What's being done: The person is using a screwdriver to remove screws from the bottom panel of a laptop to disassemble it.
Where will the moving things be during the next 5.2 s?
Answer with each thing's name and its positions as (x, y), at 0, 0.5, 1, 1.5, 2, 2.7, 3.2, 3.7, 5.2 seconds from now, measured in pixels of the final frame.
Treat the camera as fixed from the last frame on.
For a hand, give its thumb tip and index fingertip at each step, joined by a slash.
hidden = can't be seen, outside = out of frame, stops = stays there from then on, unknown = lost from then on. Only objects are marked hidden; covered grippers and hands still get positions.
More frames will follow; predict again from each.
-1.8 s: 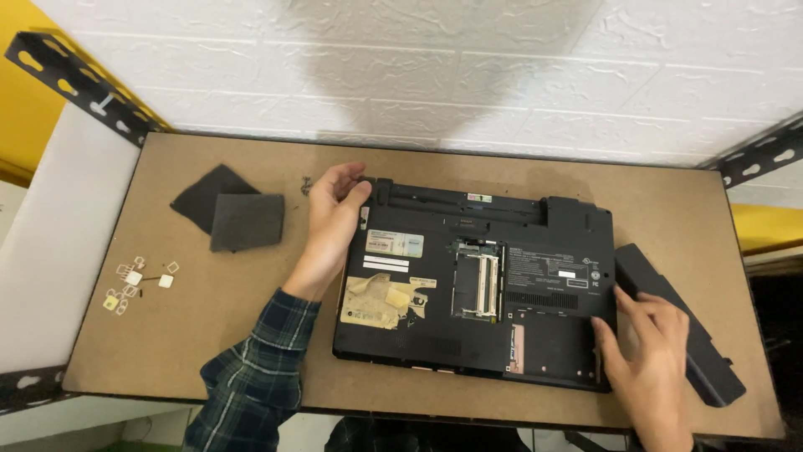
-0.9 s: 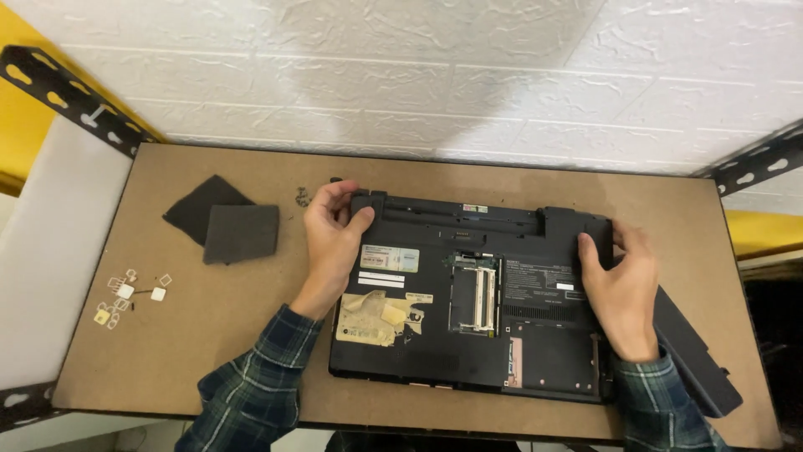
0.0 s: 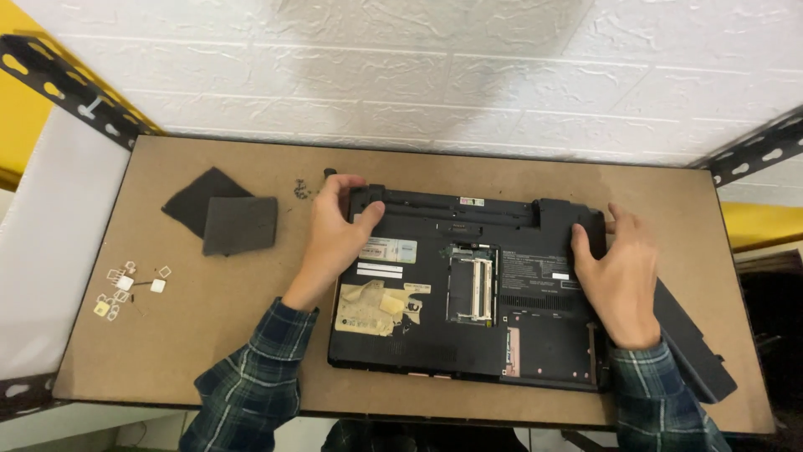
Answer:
left hand: (381, 204)/(365, 184) (360, 275)/(353, 259) (411, 292)/(401, 258) (357, 332)/(327, 292) (363, 331)/(332, 291) (344, 325)/(313, 282) (343, 292)/(334, 287) (339, 283)/(335, 291) (378, 236)/(346, 208)
right hand: (579, 229)/(611, 204) (581, 316)/(599, 309) (572, 312)/(590, 300) (581, 352)/(602, 353) (594, 348)/(611, 338) (593, 351)/(606, 340) (588, 344)/(606, 325) (589, 338)/(602, 324) (574, 268)/(601, 251)

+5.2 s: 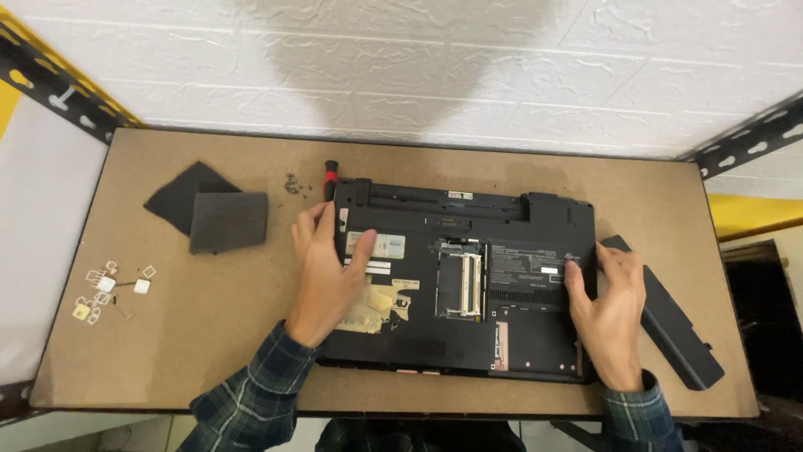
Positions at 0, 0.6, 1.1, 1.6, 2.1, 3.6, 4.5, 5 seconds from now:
black laptop: (459, 281) (460, 283) (461, 282) (463, 280) (464, 287) (465, 295) (486, 303) (487, 308)
left hand: (374, 231)/(339, 202) (381, 245)/(337, 197) (372, 246)/(338, 204) (338, 280)/(309, 255) (358, 309)/(332, 285) (356, 302)/(353, 270) (349, 324)/(327, 290) (350, 334)/(323, 294)
right hand: (569, 261)/(596, 244) (541, 238)/(590, 240) (537, 249)/(589, 241) (548, 331)/(589, 298) (582, 322)/(598, 346) (597, 297)/(582, 280) (635, 339)/(614, 320) (631, 337)/(608, 324)

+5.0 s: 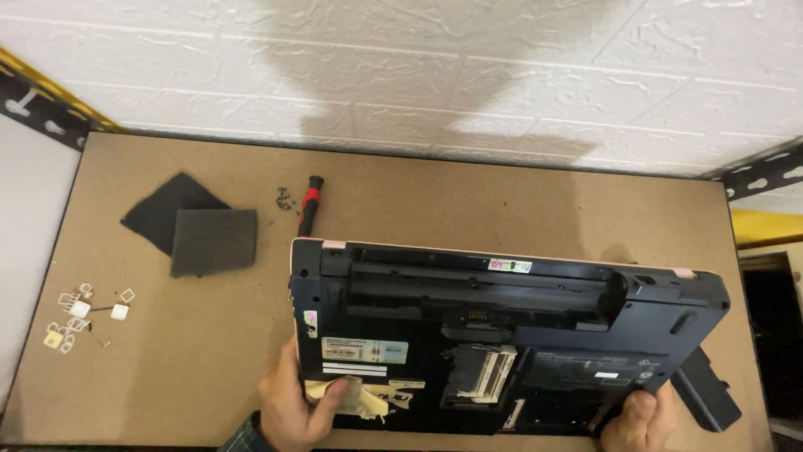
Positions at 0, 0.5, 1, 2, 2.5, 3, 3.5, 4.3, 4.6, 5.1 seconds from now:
black laptop: (492, 350) (490, 352) (491, 355) (496, 360) (492, 355) (489, 344) (473, 337) (479, 329) stops
red and black screwdriver: (306, 225) (306, 225) (306, 225) (306, 225) (306, 225) (313, 208) (235, 195) (397, 253) (404, 263) (405, 259)
left hand: (341, 376)/(313, 329) (343, 378)/(316, 332) (342, 379)/(313, 328) (342, 388)/(312, 338) (333, 396)/(316, 326) (305, 277)/(304, 283) (229, 283)/(237, 242) (434, 279)/(439, 266) stops
right hand: (650, 391)/(621, 366) (647, 391)/(616, 386) (648, 394)/(620, 390) (656, 408)/(637, 374) (633, 410)/(678, 391) (645, 399)/(624, 368) (620, 363)/(597, 330) (629, 367)/(607, 341) (627, 368)/(608, 337) (624, 364)/(604, 328)

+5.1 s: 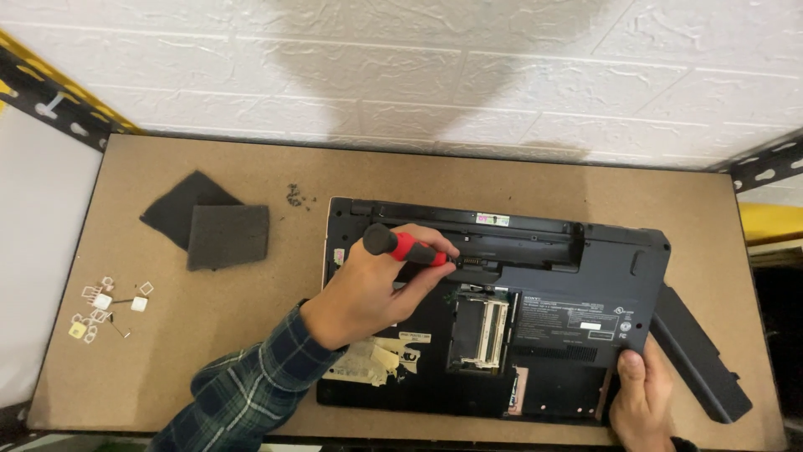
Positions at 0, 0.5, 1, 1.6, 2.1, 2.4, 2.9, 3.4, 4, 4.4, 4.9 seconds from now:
black laptop: (483, 316) (473, 315) (463, 319) stops
red and black screwdriver: (415, 251) (475, 227) (470, 219) (460, 226) (464, 233) (464, 225) (471, 221) (462, 224) (473, 228) (477, 226) (466, 221)
left hand: (447, 269)/(448, 254) (467, 253)/(465, 235) (462, 251)/(470, 220) (467, 273)/(468, 225) (481, 275)/(476, 224) (482, 248)/(456, 238) (488, 255)/(463, 233) (482, 270)/(477, 232) (481, 250)/(469, 240) (481, 258)/(472, 242) (481, 251)/(461, 232)
right hand: (632, 352)/(612, 318) (617, 330)/(598, 344) (599, 323)/(624, 334) (463, 221)/(462, 223) (454, 228)/(451, 216) (444, 229)/(454, 205) (465, 220)/(461, 198) (466, 222)/(448, 185) (436, 241)/(441, 200) (451, 234)/(452, 183) (457, 226)/(458, 208)

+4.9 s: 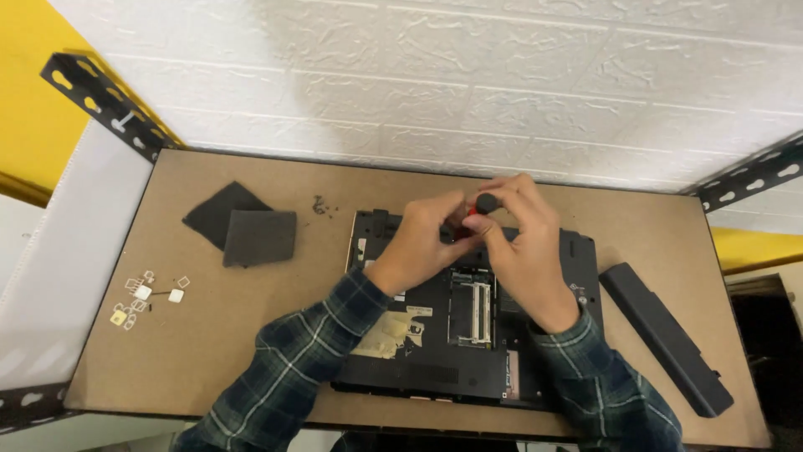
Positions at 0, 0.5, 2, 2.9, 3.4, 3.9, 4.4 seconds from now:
red and black screwdriver: (472, 218) (477, 216) (511, 202) (416, 201) (420, 237) (425, 244) (435, 246)
left hand: (485, 241)/(469, 226) (493, 246)/(492, 229) (460, 244)/(473, 225) (438, 226)/(436, 205) (440, 246)/(444, 226) (443, 250)/(450, 232) (447, 254)/(456, 236)
right hand: (467, 214)/(468, 201) (478, 213)/(465, 178) (523, 182)/(525, 170) (466, 226)/(480, 217) (473, 217)/(493, 225) stops

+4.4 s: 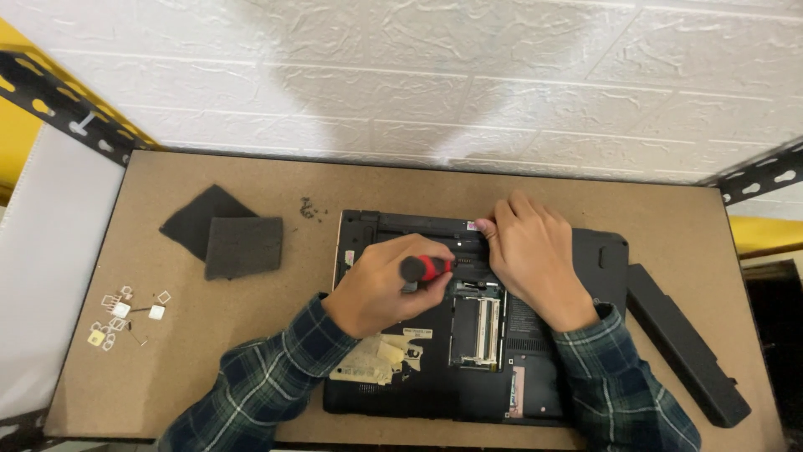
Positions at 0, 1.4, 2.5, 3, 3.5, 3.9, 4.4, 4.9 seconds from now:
red and black screwdriver: (432, 266) (476, 224) (431, 195) (411, 188) (413, 187) (434, 210) (438, 215) (453, 238)
left hand: (445, 274)/(455, 255) (476, 253)/(483, 248) (461, 224)/(432, 212) (439, 216)/(413, 209) (437, 216)/(411, 209) (458, 235)/(448, 219) (459, 237)/(452, 222) (465, 250)/(456, 237)
right hand: (476, 222)/(498, 230) (457, 233)/(445, 188) (454, 263)/(450, 262) (455, 271)/(454, 268) (450, 257)/(453, 261) (476, 239)/(474, 233) (498, 240)/(489, 229) (496, 231)/(488, 216)

